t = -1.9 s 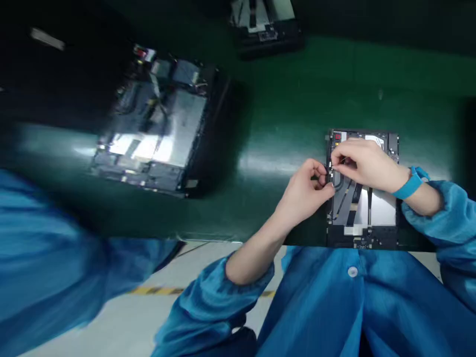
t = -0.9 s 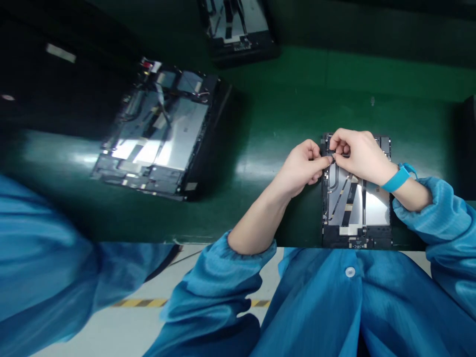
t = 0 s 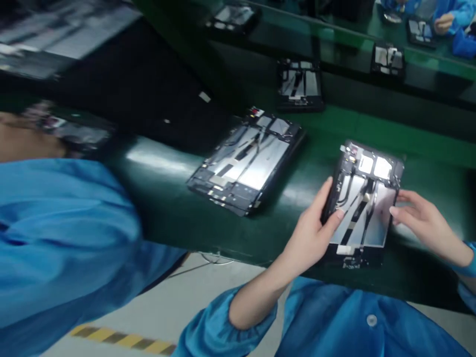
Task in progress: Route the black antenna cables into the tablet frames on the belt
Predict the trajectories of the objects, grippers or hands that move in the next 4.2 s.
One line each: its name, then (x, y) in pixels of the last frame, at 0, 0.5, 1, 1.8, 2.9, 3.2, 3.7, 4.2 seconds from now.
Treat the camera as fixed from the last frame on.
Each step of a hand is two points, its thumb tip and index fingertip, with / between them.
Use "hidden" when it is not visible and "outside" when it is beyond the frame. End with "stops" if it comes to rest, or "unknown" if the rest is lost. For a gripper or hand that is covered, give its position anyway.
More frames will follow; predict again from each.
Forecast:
open black tablet frame: (364, 205) (231, 153) (244, 155) stops
open black tablet frame: (300, 83) (300, 83) (290, 84) (387, 227) (392, 230) stops
left hand: (338, 210)/(330, 178) (209, 138)/(213, 123) (245, 196)/(239, 175) (361, 235)/(356, 212) (342, 212)/(337, 192) (359, 199)/(360, 196) (364, 202)/(361, 196) (362, 193)/(362, 199)
right hand: (386, 204)/(387, 195) (317, 100)/(319, 106) (287, 87)/(289, 86) (402, 257)/(405, 233) (378, 189)/(383, 191) (381, 198)/(388, 203) (382, 210)/(384, 213) (386, 212)/(385, 214)

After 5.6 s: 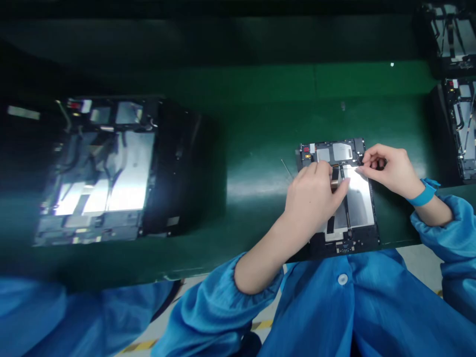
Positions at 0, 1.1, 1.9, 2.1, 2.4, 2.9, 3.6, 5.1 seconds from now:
left hand: (339, 179)/(331, 177) (351, 159)/(352, 164) (353, 157)/(354, 161) (351, 157)/(353, 161) (349, 157)/(352, 160) (350, 158)/(350, 162) (351, 157)/(351, 161) (281, 192)/(288, 188)
right hand: (357, 168)/(364, 166) (360, 164)/(372, 158) (362, 160)/(361, 162) (363, 161)/(358, 163) (360, 161)/(358, 160) (358, 162)/(359, 160) (356, 163)/(359, 160) (372, 146)/(373, 139)

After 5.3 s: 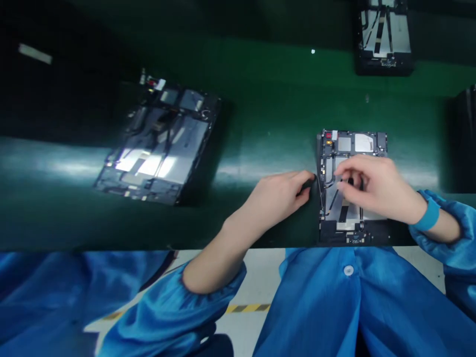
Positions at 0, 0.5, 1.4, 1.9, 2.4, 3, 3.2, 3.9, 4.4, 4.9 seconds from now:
open black tablet frame: (356, 187) (356, 187) (356, 187) (356, 187) (356, 187) (356, 187) (356, 187) (343, 184) (147, 145) (157, 143)
open black tablet frame: (384, 33) (384, 33) (384, 33) (384, 33) (384, 33) (384, 33) (384, 33) (384, 33) (384, 33) (366, 91)
left hand: (303, 187)/(306, 184) (307, 171)/(309, 174) (322, 202)/(313, 185) (321, 191)/(311, 184) (319, 183)/(307, 179) (322, 163)/(305, 156) (326, 159)/(308, 156) (311, 178)/(308, 154) (95, 109)/(110, 91) (217, 175)/(230, 163)
right hand: (346, 180)/(340, 178) (320, 190)/(322, 186) (324, 178)/(321, 187) (323, 174)/(317, 182) (325, 160)/(320, 166) (333, 151)/(318, 142) (333, 151)/(319, 141) (364, 178)/(370, 154) (310, 70)/(324, 62) unknown

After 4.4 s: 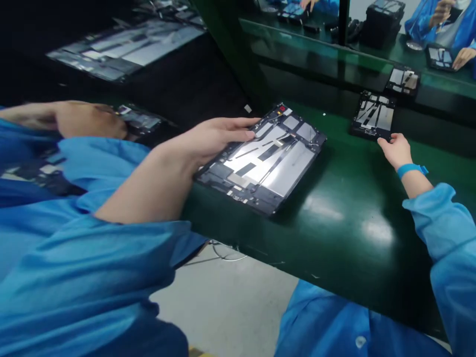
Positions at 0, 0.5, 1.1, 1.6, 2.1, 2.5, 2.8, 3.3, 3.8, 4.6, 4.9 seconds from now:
open black tablet frame: (373, 116) (380, 148) (394, 225) (398, 242) (401, 245) stops
left hand: (256, 136)/(264, 127) (313, 203)/(321, 196) (364, 233)/(363, 231) (372, 243)/(375, 243) (357, 209)/(355, 188) (374, 215)/(372, 207) (373, 214)/(369, 206) (371, 216)/(370, 206) (373, 217)/(369, 206) (369, 205)/(372, 210) (373, 208)/(374, 211)

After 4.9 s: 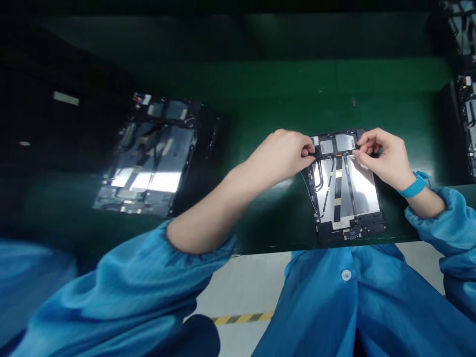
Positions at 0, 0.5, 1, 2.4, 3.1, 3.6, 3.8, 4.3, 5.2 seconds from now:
left hand: (309, 160)/(311, 164) (326, 178)/(332, 173) (352, 152)/(353, 156) (350, 146)/(353, 150) (292, 176)/(301, 172) (297, 192)/(298, 170) (315, 205)/(301, 170) (317, 200)/(306, 180) (313, 191)/(302, 184)
right hand: (354, 153)/(354, 149) (358, 160)/(356, 159) (360, 153)/(370, 147) (357, 152)/(365, 141) (369, 136)/(376, 128) (329, 201)/(327, 206) (329, 192)/(328, 201) (314, 180)/(314, 190) (312, 164)/(310, 173)

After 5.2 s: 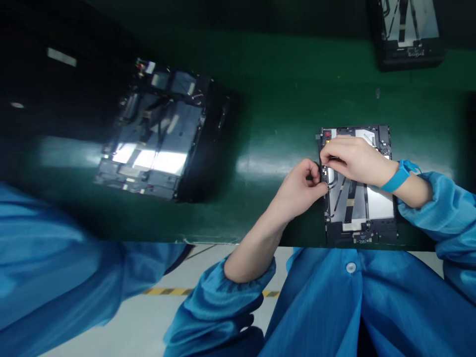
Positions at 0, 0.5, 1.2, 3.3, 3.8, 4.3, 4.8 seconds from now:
open black tablet frame: (408, 25) (408, 25) (408, 25) hidden (335, 49) (366, 189) (368, 194)
left hand: (325, 187)/(315, 179) (323, 180)/(313, 172) (325, 169)/(311, 157) unknown
right hand: (328, 158)/(325, 167) (327, 158)/(324, 166) (333, 150)/(330, 147) unknown

